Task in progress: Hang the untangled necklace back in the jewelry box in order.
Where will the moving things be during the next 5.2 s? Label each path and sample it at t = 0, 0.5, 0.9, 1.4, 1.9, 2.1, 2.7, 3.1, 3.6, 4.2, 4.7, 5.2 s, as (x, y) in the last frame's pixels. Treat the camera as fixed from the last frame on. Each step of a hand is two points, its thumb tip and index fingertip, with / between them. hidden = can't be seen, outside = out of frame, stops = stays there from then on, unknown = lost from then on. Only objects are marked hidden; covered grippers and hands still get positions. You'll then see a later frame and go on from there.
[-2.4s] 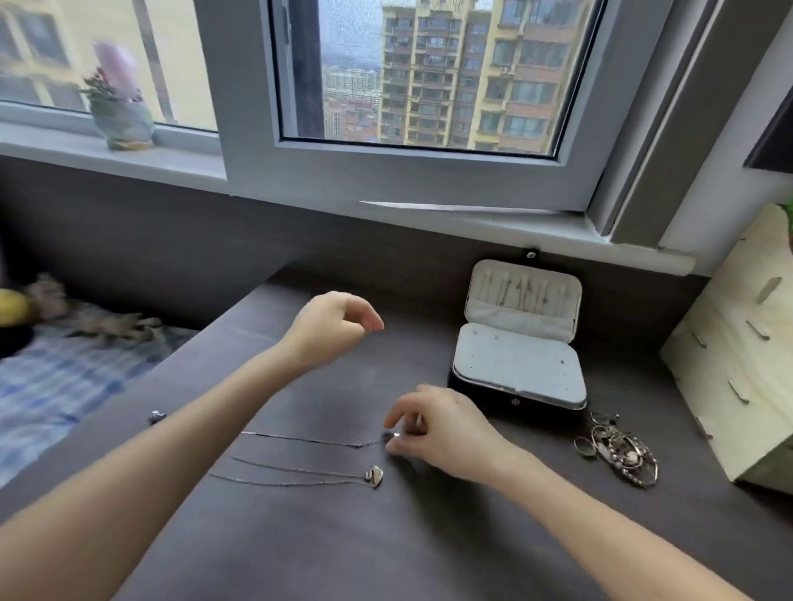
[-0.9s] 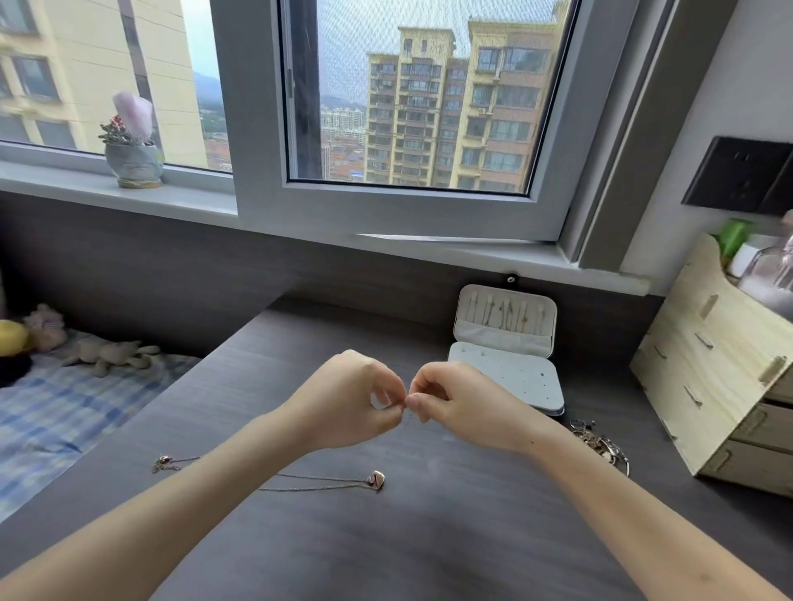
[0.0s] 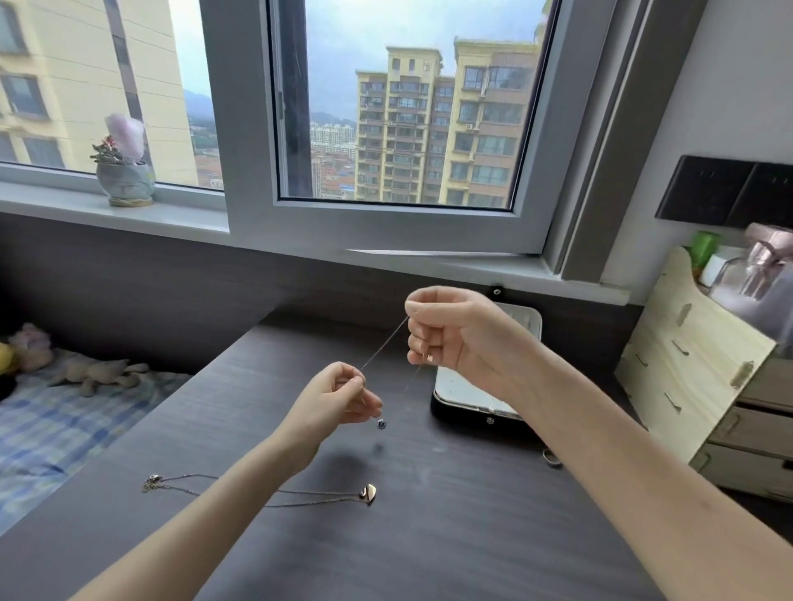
silver necklace with small ball pendant: (382, 353) (487, 302) (557, 289) (538, 288) (521, 299) (516, 314) hidden hidden hidden hidden hidden hidden
gold necklace with flat pendant: (297, 497) (297, 497) (297, 497) (297, 497) (297, 497) (297, 497) (297, 497) (297, 497) (297, 497) (297, 497) (295, 497) (334, 479)
left hand: (357, 378)/(364, 385) (492, 357)/(491, 362) (489, 340)/(511, 333) (504, 357)/(499, 356) (505, 358)/(499, 353) (506, 353)/(502, 352) (503, 344)/(503, 349) (502, 350)/(501, 350) (501, 342)/(501, 350) (446, 327)/(460, 325) (324, 454)/(326, 456) (382, 458)/(378, 461)
right hand: (400, 313)/(405, 312) (519, 186)/(510, 183) (576, 180)/(569, 175) (560, 207)/(554, 203) (527, 262)/(521, 261) (517, 293)/(511, 291) (520, 304)/(513, 312) (512, 303)/(515, 301) (514, 307)/(527, 309) (486, 363)/(494, 372) (352, 490)/(366, 471) (374, 441)/(389, 430)

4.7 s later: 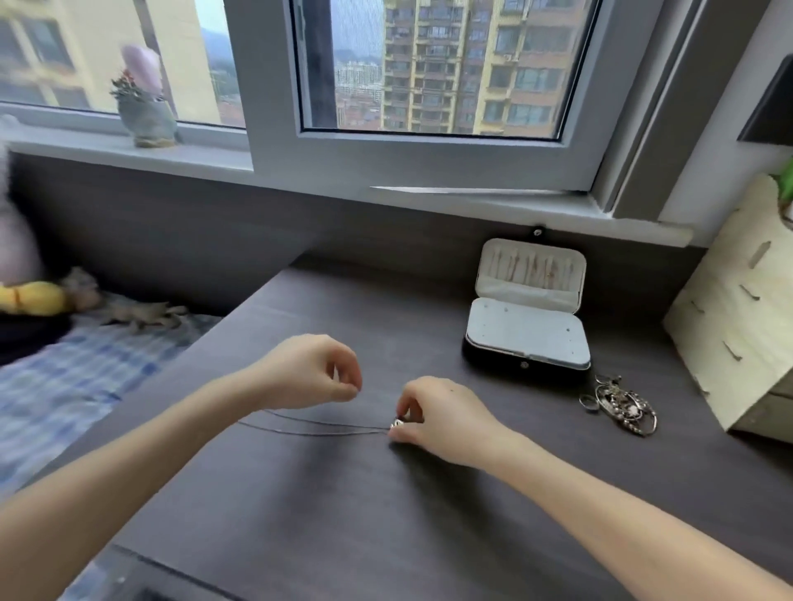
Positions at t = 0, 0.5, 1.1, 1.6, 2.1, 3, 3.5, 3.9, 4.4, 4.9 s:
gold necklace with flat pendant: (328, 429) (366, 413) (464, 414) (499, 351) (493, 354) (573, 312) (543, 206) (516, 210) (506, 214) (513, 215)
left hand: (355, 390)/(358, 392) (414, 395)/(409, 398) (495, 360)/(507, 378) (393, 305)/(393, 317) (502, 295)/(495, 298) (537, 192)/(544, 200) (481, 281)/(489, 285) (486, 286)/(490, 284) (476, 288)/(493, 286) (477, 291)/(493, 282)
right hand: (383, 424)/(397, 408) (406, 377)/(421, 367) (483, 334)/(494, 327) (574, 390)/(592, 380) (547, 458)/(560, 456) (575, 158)/(581, 186) (542, 95)/(545, 115) (526, 94)/(528, 111) (519, 98)/(520, 113) (527, 108)/(529, 124)

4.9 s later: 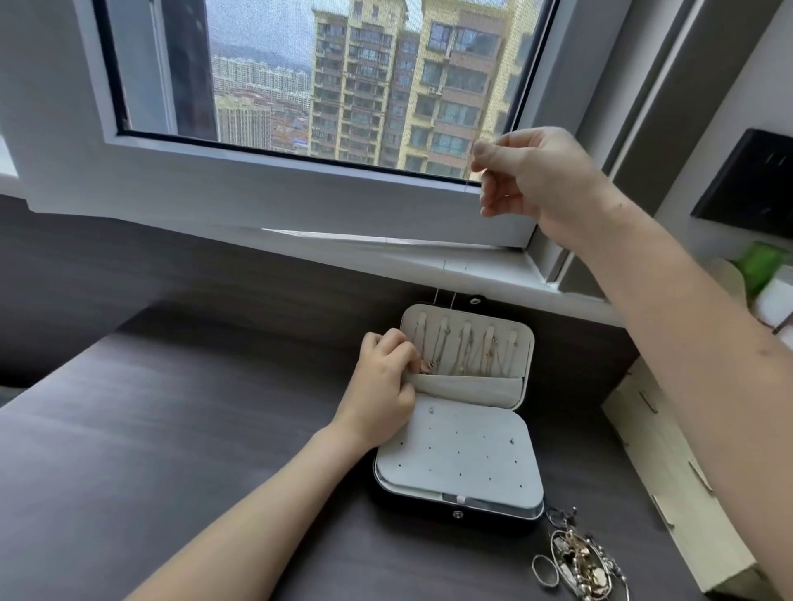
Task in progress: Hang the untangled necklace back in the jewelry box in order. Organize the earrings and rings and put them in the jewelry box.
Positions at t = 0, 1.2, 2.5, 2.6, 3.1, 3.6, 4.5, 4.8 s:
gold necklace with flat pendant: (446, 291) (475, 296) (436, 341) (434, 341) (442, 343) (442, 348) hidden hidden
white perforated earring panel: (460, 451) (460, 451) (460, 451) (460, 451) (460, 451) (460, 451) (450, 435) (453, 361)
left hand: (396, 379)/(417, 372) (391, 381)/(412, 374) (394, 381)/(412, 372) (394, 381)/(413, 372) (394, 381)/(414, 372) (395, 377)/(413, 367) (367, 420)/(388, 409) (400, 362)/(376, 336)
right hand: (466, 146)/(469, 169) (497, 165)/(492, 186) (440, 313)/(446, 322) (438, 313)/(446, 322) (453, 305)/(458, 334) (452, 343)/(453, 362) (515, 475)/(527, 493) (527, 358)/(521, 323)

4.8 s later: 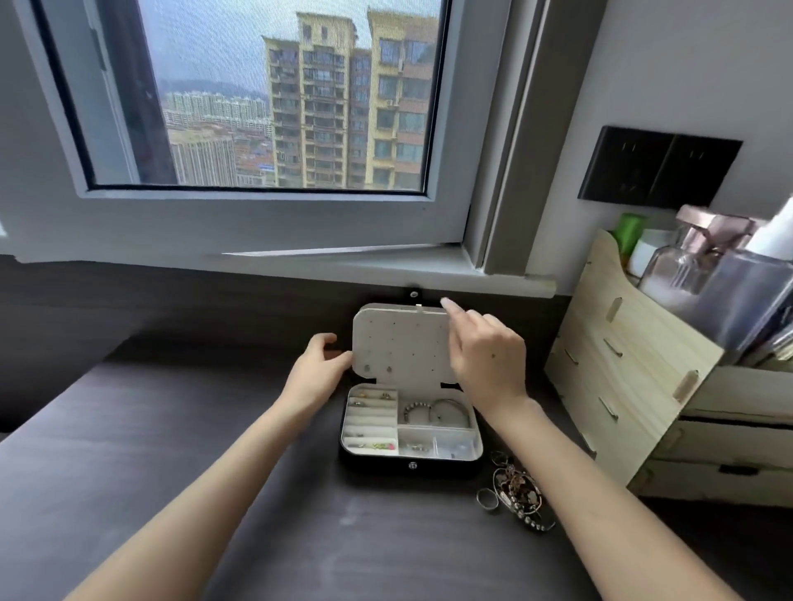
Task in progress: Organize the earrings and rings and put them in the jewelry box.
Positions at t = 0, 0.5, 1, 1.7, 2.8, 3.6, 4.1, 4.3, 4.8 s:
black jewelry box with white lining: (411, 394) (410, 396) (401, 414) (360, 495) (378, 512) stops
white perforated earring panel: (404, 344) (410, 341) (401, 350) (360, 404) (382, 420) stops
silver beaded bangle: (527, 504) (527, 504) (527, 504) (532, 499) (402, 517) stops
thin silver bangle: (515, 489) (515, 489) (515, 489) (515, 489) (515, 489) (519, 493) (450, 507) (412, 515) (409, 516)
left hand: (356, 351)/(337, 334) (361, 348)/(350, 343) (351, 362)/(343, 356) (295, 428)/(303, 449) (299, 430)/(304, 428) (300, 433)/(308, 412) stops
right hand: (460, 332)/(450, 304) (448, 452)/(457, 455) (447, 494)/(451, 492) (521, 533)/(545, 528) (521, 496)/(518, 490) (519, 507)/(525, 506) (469, 522)/(471, 526) (427, 521)/(431, 531) (485, 496)/(486, 490)

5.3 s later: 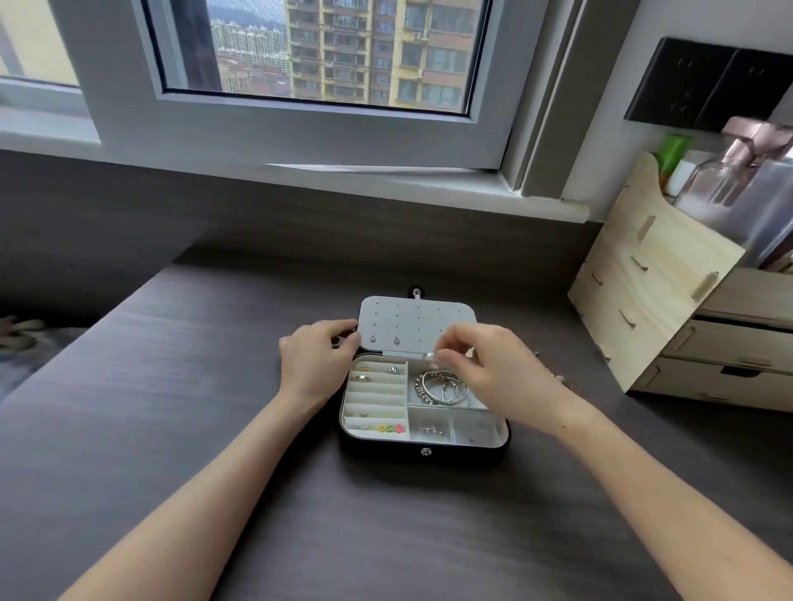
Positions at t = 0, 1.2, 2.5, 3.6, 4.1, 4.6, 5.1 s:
thin silver ring: (522, 358) (522, 358) (528, 356) (380, 369) (389, 368) (385, 372) (386, 377)
left hand: (355, 326)/(364, 319) (395, 364)/(402, 331) (424, 341)/(429, 334) (372, 368)/(372, 360) (392, 368)/(384, 370) (387, 369)/(377, 370) (386, 371)/(377, 370)
right hand: (436, 347)/(433, 356) (538, 351)/(533, 344) (528, 346)/(528, 359) (386, 364)/(380, 353) (393, 365)/(403, 346) (407, 372)/(394, 366) (407, 381)/(395, 377)

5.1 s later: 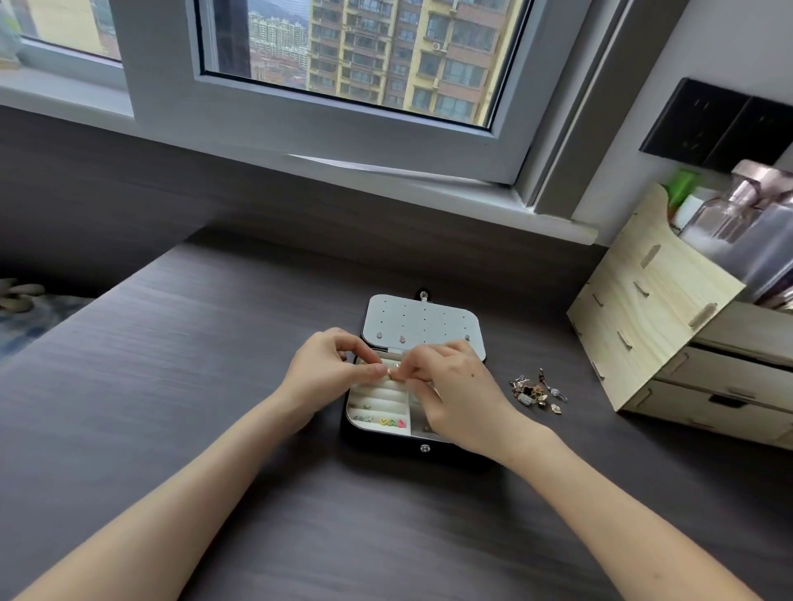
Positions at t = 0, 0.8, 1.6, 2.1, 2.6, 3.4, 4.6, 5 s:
white perforated earring panel: (423, 325) (423, 325) (423, 325) (423, 325) (424, 328) (418, 308) (440, 338) (438, 343)
small stud earring: hidden (525, 390) (478, 336) (470, 307) (454, 301) (397, 276) (399, 332) (399, 338)
left hand: (391, 367)/(383, 365) (394, 350)/(388, 349) (484, 331)/(484, 339) (429, 298)/(432, 309) (380, 283)/(375, 295) (375, 245)/(383, 258) (405, 323)/(401, 334) (408, 334)/(400, 338)
right hand: (411, 379)/(399, 373) (525, 392)/(526, 394) (483, 346)/(469, 332) (468, 309)/(472, 311) (455, 298)/(452, 299) (395, 272)/(395, 273) (393, 319)/(411, 324) (392, 327)/(409, 331)

